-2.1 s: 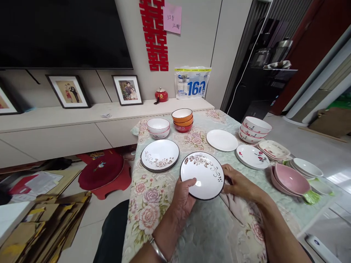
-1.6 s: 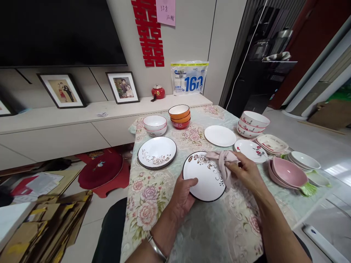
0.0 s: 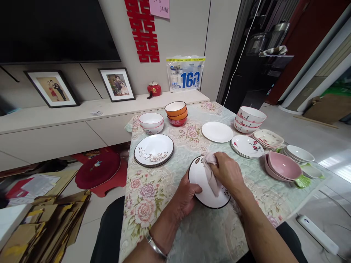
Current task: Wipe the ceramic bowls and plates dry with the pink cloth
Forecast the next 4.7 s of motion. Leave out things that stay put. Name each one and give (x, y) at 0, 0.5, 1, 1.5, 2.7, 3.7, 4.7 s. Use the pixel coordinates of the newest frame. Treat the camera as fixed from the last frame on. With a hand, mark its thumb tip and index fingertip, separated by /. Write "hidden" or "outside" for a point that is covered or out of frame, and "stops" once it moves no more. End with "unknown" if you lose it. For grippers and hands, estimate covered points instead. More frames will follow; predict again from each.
white floral plate with dark rim: (210, 181) (211, 184) (206, 175) (214, 183) stops
pink cloth: (212, 172) (202, 175) (214, 169) (191, 176) (190, 171) (216, 171) (216, 171)
left hand: (203, 193)/(204, 166) (204, 195)/(206, 169) (202, 186)/(198, 165) (205, 196)/(207, 177) (203, 193)/(205, 174) (202, 188)/(203, 165) (206, 195)/(207, 168)
right hand: (212, 162)/(213, 161) (202, 167)/(200, 164) (216, 159)/(219, 159) (194, 175)/(187, 171) (195, 171)/(188, 166) (215, 161)/(212, 160) (217, 161)/(216, 160)

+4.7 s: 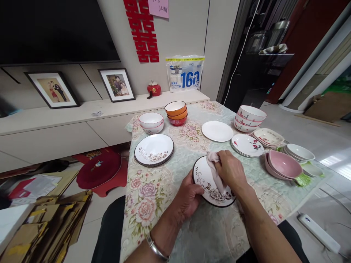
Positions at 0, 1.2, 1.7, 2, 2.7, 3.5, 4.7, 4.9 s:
pink cloth: (216, 170) (204, 175) (217, 169) (213, 167) (211, 173) (196, 176) (194, 173) (213, 168)
left hand: (206, 194)/(207, 167) (206, 196)/(210, 173) (203, 187)/(200, 163) (204, 192)/(201, 162) (206, 194)/(205, 167) (206, 197)/(209, 176) (207, 193)/(206, 173) (205, 193)/(204, 165)
right hand: (217, 161)/(216, 159) (205, 166)/(203, 163) (220, 161)/(219, 159) (217, 160)/(215, 158) (213, 165)/(212, 164) (200, 172)/(195, 167) (199, 172)/(193, 167) (215, 161)/(212, 156)

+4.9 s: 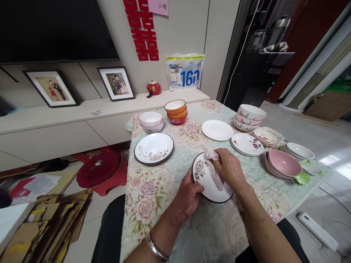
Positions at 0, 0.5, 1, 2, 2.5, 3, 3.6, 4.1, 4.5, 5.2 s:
white floral plate with dark rim: (213, 177) (214, 179) (210, 175) (215, 182) (217, 182) (217, 184) (212, 177) (215, 181) stops
pink cloth: (213, 167) (204, 171) (219, 168) (212, 167) (217, 166) (213, 169) (216, 166) (215, 157) (203, 169) (216, 167)
right hand: (215, 159)/(212, 154) (206, 165)/(202, 159) (219, 160)/(221, 158) (213, 160)/(211, 157) (219, 157)/(219, 156) (213, 161)/(210, 158) (217, 157)/(216, 156) (219, 156)/(215, 152) (208, 164)/(203, 159) (219, 158)/(219, 156)

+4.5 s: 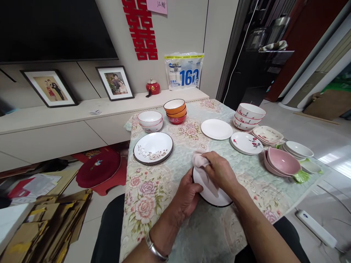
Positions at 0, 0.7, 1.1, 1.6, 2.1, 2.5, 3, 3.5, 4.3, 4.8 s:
white floral plate with dark rim: (214, 181) (215, 181) (215, 181) (211, 177) (215, 184) (215, 184) (217, 187) (217, 189) (211, 180) (215, 188)
pink cloth: (202, 168) (216, 166) (219, 168) (216, 164) (208, 157) (207, 159) (213, 168) (204, 178) (217, 171) (203, 175)
right hand: (207, 163)/(202, 158) (218, 157)/(218, 155) (217, 159)/(217, 159) (216, 156)/(214, 156) (212, 160)/(208, 160) (210, 161)/(205, 159) (213, 160)/(211, 162) (201, 168)/(197, 163) (214, 160)/(215, 163) (201, 167)/(197, 159)

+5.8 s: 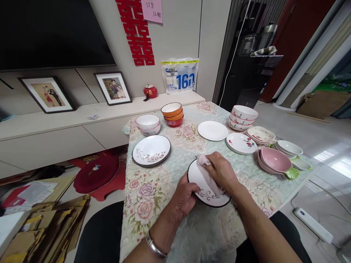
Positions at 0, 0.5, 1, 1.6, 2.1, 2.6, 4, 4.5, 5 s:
pink cloth: (207, 170) (208, 172) (207, 171) (212, 166) (210, 169) (204, 168) (202, 164) (216, 174) (200, 172)
left hand: (201, 192)/(202, 170) (200, 193)/(201, 170) (200, 194)/(202, 169) (201, 189)/(196, 163) (203, 194)/(203, 168) (202, 195)/(203, 169) (203, 190)/(201, 167) stops
right hand: (205, 164)/(203, 162) (207, 165)/(203, 163) (205, 162)/(201, 160) (212, 158)/(209, 152) (210, 160)/(205, 158) (204, 163)/(198, 159) (208, 163)/(204, 159) (217, 161)/(213, 157) (207, 172)/(198, 170)

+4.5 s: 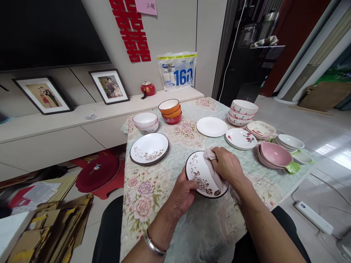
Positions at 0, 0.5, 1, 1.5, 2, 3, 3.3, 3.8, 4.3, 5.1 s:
white floral plate with dark rim: (207, 174) (206, 174) (199, 169) (199, 169) (199, 169) (198, 169) (204, 172) (208, 176) (201, 170) (210, 178)
pink cloth: (214, 169) (198, 168) (216, 188) (215, 197) (215, 195) (214, 187) (197, 167) (207, 165) (210, 164) (211, 165)
left hand: (199, 188)/(197, 161) (202, 190)/(199, 161) (196, 185)/(190, 156) (195, 185)/(190, 157) (195, 186)/(189, 158) (194, 185)/(188, 157) (199, 188)/(195, 160) (199, 191)/(198, 161) (197, 182)/(191, 159) (202, 191)/(201, 164)
right hand: (215, 157)/(212, 153) (205, 169)/(196, 167) (202, 163)/(204, 163) (200, 166)/(195, 159) (199, 165)/(194, 157) (209, 173)/(202, 169) (202, 157)/(199, 156) (209, 155)/(206, 151) (213, 154)/(214, 154) (214, 156)/(208, 153)

